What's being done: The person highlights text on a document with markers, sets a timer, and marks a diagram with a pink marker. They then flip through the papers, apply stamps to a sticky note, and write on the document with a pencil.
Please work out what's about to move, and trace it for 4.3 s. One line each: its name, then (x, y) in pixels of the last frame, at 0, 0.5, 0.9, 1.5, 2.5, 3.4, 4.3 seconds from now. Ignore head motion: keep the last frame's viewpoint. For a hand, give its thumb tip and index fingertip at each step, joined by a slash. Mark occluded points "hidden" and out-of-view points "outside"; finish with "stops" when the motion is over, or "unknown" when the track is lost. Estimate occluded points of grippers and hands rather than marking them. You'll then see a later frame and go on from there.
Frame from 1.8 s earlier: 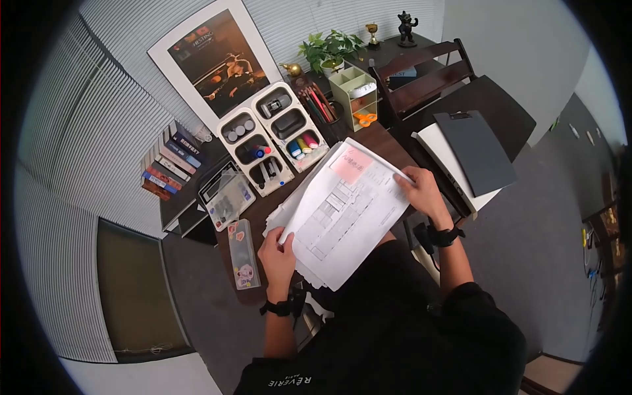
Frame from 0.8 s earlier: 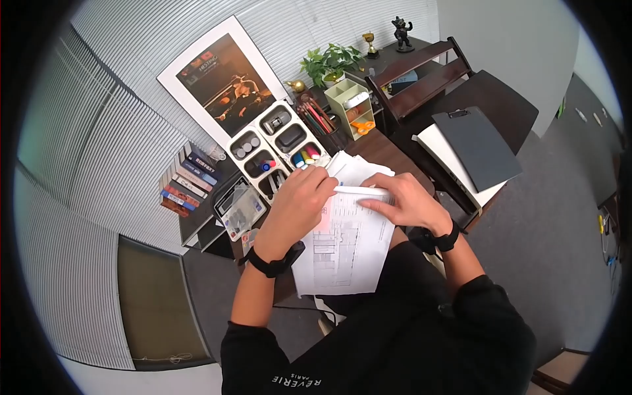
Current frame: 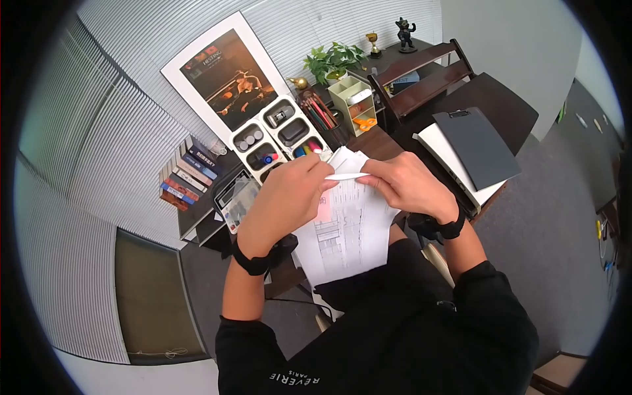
stack of floor plan sheets: (343, 226) (347, 236) (346, 234) (347, 238) (352, 243) (349, 238) (349, 248)
pink sticky note: (323, 207) (326, 213) (325, 207) (333, 214) (337, 215) (324, 215) (321, 230)
left hand: (330, 186)/(325, 178) (335, 193)/(329, 187) (314, 194)/(313, 184) (324, 195)/(323, 191) (316, 185)/(314, 193) (311, 190)/(305, 194) (327, 209)/(323, 205)
right hand: (363, 183)/(373, 180) (350, 190)/(357, 184) (361, 187)/(367, 182) (344, 196)/(350, 197) (348, 195)/(357, 196) (367, 199)/(372, 198) (374, 198)/(373, 197)

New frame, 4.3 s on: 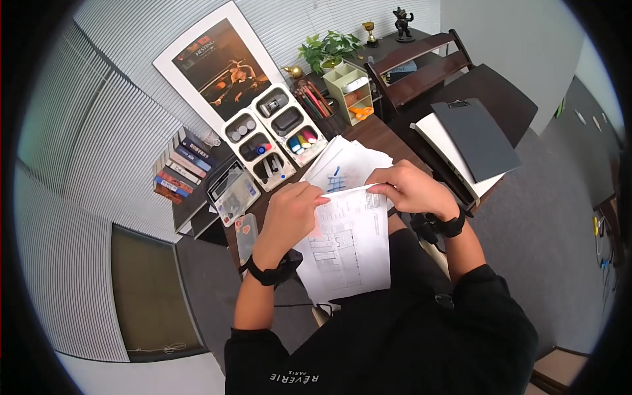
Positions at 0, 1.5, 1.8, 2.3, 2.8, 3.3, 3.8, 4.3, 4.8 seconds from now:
stack of floor plan sheets: (346, 242) (352, 225) (347, 227) (363, 208) (349, 224) (343, 203) (336, 204) (355, 191) (373, 204)
pink sticky note: (316, 223) (324, 218) (319, 215) (341, 167) (358, 185) (351, 167) (350, 169) (331, 145) (341, 226)
left hand: (322, 201)/(318, 197) (324, 191)/(321, 191) (321, 194)/(315, 192) (333, 217)/(329, 207) (300, 226)/(299, 220) (328, 221)/(321, 194) (344, 234)/(334, 209) (323, 215)/(312, 185) (313, 228)/(298, 207)
right hand: (371, 190)/(370, 189) (362, 186)/(363, 185) (362, 180)/(366, 184) (411, 156)/(402, 157) (383, 197)/(384, 191) (370, 180)/(375, 171) (389, 191)/(393, 188) (406, 141)/(401, 141) (333, 163)/(338, 154)

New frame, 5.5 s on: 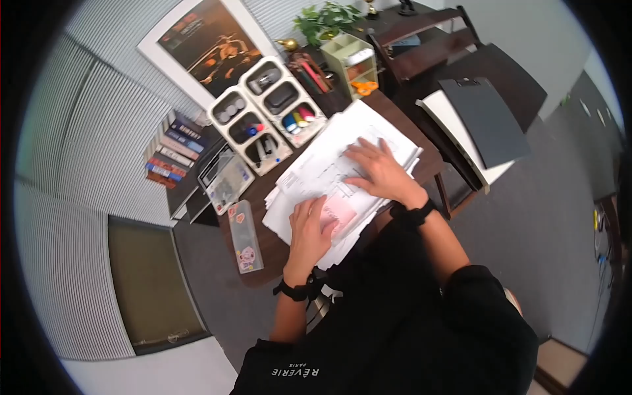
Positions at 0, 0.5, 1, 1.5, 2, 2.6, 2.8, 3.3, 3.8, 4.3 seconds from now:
pink sticky note: (338, 212) (322, 235) (276, 239) (277, 217) (272, 219) (323, 198) (328, 207) stops
left hand: (334, 223)/(327, 200) (307, 239)/(317, 231) (278, 239)/(277, 234) (265, 221)/(272, 218) (266, 225)/(268, 222) (310, 199)/(314, 201) (313, 204)/(316, 206) (309, 205)/(312, 206) stops
right hand: (350, 182)/(348, 154) (349, 181)/(350, 160) (349, 179)/(349, 159) (351, 179)/(349, 161) (340, 200)/(335, 177) (326, 185)/(330, 190) (330, 194)/(331, 198) (329, 193)/(328, 196) (331, 192)/(328, 192) (331, 189)/(325, 188)

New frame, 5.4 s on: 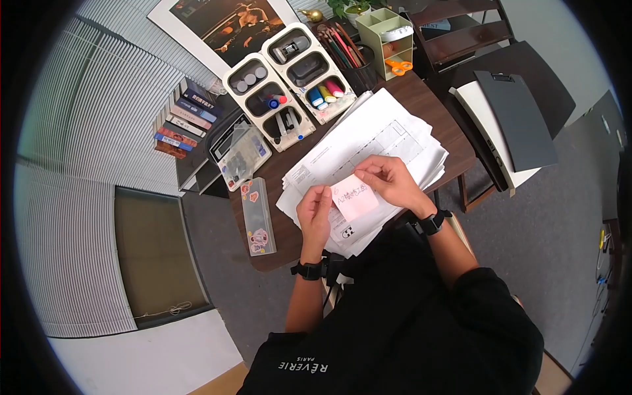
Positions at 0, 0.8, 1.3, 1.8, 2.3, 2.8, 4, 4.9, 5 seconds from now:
stack of floor plan sheets: (370, 154) (370, 154) (370, 154) (370, 154) (370, 154) (370, 154) (370, 154) (364, 161) (373, 168)
pink sticky note: (354, 197) (349, 193) (262, 227) (261, 218) (261, 220) (261, 220) (254, 226) stops
left hand: (326, 189)/(333, 191) (325, 189)/(326, 189) (242, 219)/(242, 230) (236, 221)/(239, 229) (239, 229)/(239, 239) (253, 225)/(242, 223) (246, 215)/(229, 203) (322, 215)/(297, 205) (318, 214)/(306, 205)
right hand: (359, 175)/(355, 175) (360, 174)/(354, 173) (359, 178)/(354, 179) (359, 178)/(354, 180) (360, 177)/(355, 179) (360, 177)/(354, 180) (360, 178)/(356, 181) (375, 178)/(371, 173) (376, 188)/(372, 182)

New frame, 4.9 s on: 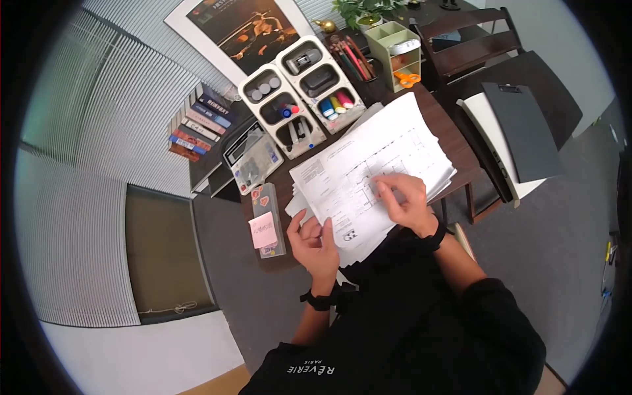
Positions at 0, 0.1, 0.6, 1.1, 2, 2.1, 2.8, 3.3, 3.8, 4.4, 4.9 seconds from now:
stack of floor plan sheets: (369, 170) (377, 176) (386, 219) (409, 162) (374, 177) (370, 180) (370, 191) (392, 192) (399, 213) (395, 218) (390, 161)
left hand: (329, 221)/(306, 210) (325, 219)/(314, 210) (338, 215)/(336, 206) (343, 228)/(328, 197) (313, 218)/(297, 201) (308, 215)/(293, 200) (323, 217)/(288, 195) (334, 234)/(315, 213) (342, 268)/(339, 255) (341, 202)/(334, 192) (329, 220)/(327, 211)
right hand: (379, 186)/(376, 181) (380, 196)/(376, 190) (411, 214)/(413, 193) (466, 153)/(456, 145) (418, 182)/(414, 170) (420, 183)/(416, 168) (426, 161)/(433, 160) (438, 141)/(439, 137) (393, 148)/(388, 146) (379, 166)/(375, 162) (447, 112)/(446, 112)

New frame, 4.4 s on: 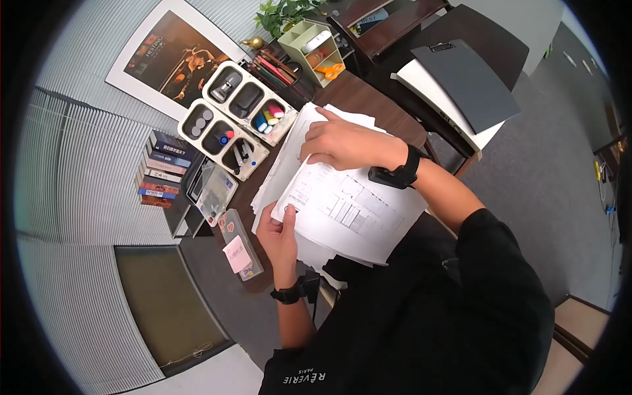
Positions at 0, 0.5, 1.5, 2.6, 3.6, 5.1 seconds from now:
stack of floor plan sheets: (348, 207) (325, 156) (309, 188) (314, 187) (313, 188) (309, 191)
left hand: (291, 208)/(284, 200) (287, 228)/(284, 220) (267, 227)/(260, 220) stops
right hand: (314, 163)/(310, 161) (366, 89)/(367, 90) (363, 142)/(368, 143) (363, 143)/(372, 147) (370, 141)/(371, 143) (359, 143)/(366, 144)

